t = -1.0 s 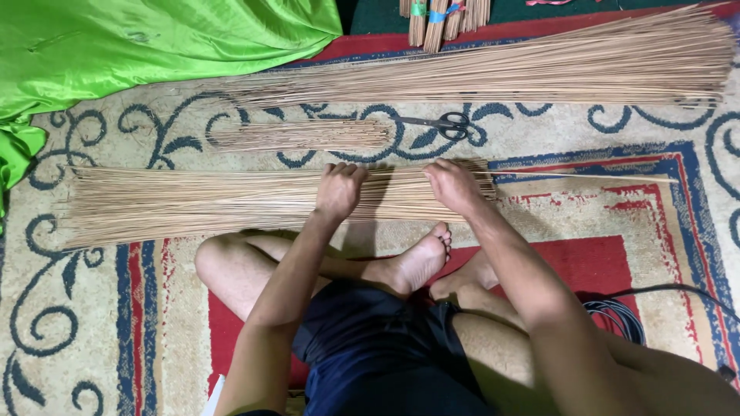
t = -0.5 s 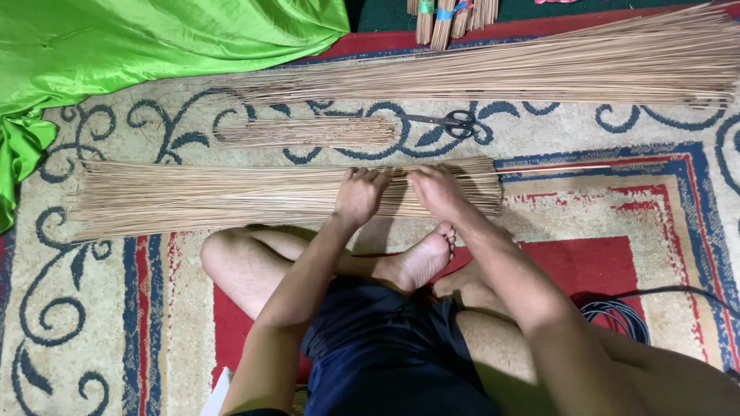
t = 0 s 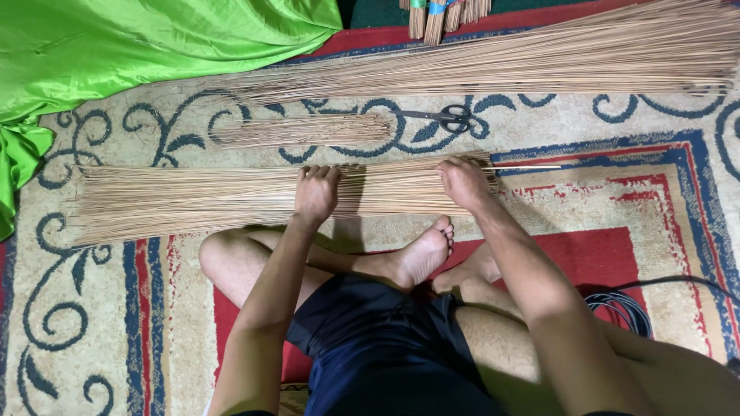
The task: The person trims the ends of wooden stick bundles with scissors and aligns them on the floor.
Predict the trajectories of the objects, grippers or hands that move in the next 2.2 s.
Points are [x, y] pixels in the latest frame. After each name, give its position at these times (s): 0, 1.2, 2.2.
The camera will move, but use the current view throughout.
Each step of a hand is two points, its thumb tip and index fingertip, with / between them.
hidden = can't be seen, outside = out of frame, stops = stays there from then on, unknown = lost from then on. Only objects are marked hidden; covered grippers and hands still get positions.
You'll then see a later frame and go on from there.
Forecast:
left hand: [341, 178]/[338, 179] [353, 181]/[371, 162] [357, 180]/[368, 171]
right hand: [439, 174]/[438, 173] [459, 170]/[456, 167] [472, 174]/[472, 169]

